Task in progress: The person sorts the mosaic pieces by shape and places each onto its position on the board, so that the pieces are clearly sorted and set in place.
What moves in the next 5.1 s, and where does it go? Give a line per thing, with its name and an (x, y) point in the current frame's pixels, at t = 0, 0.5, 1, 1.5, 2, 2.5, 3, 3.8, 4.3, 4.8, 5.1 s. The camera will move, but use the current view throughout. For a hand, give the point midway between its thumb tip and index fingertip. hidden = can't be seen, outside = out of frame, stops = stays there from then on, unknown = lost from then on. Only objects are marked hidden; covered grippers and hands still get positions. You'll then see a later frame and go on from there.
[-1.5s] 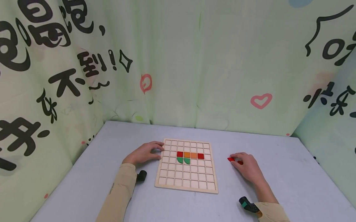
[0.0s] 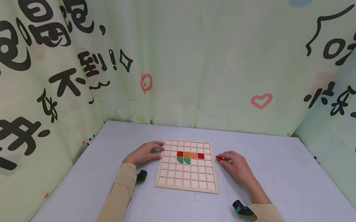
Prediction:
red quarter-circle mosaic piece: (219, 158) (205, 161) (199, 162) (194, 162) stops
right hand: (223, 158) (209, 161) (202, 161) stops

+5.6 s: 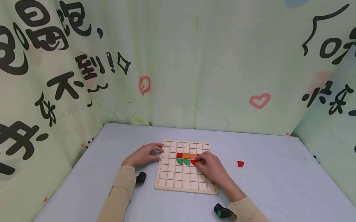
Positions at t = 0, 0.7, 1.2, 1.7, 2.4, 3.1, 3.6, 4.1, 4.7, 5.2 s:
red quarter-circle mosaic piece: (240, 164) hidden hidden (241, 164) (233, 167) (233, 167) (233, 167) (233, 167) (224, 167) (212, 167)
right hand: (200, 161) (223, 157) (241, 159) (245, 163) (240, 166) (236, 165) (237, 166) (237, 166) (228, 167) (217, 166)

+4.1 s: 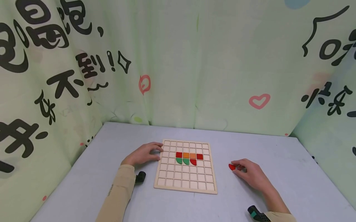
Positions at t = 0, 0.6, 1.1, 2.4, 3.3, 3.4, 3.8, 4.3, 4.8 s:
red quarter-circle mosaic piece: (232, 166) (223, 167) (212, 167) (200, 162) stops
right hand: (236, 166) (228, 166) (216, 165) (204, 162) stops

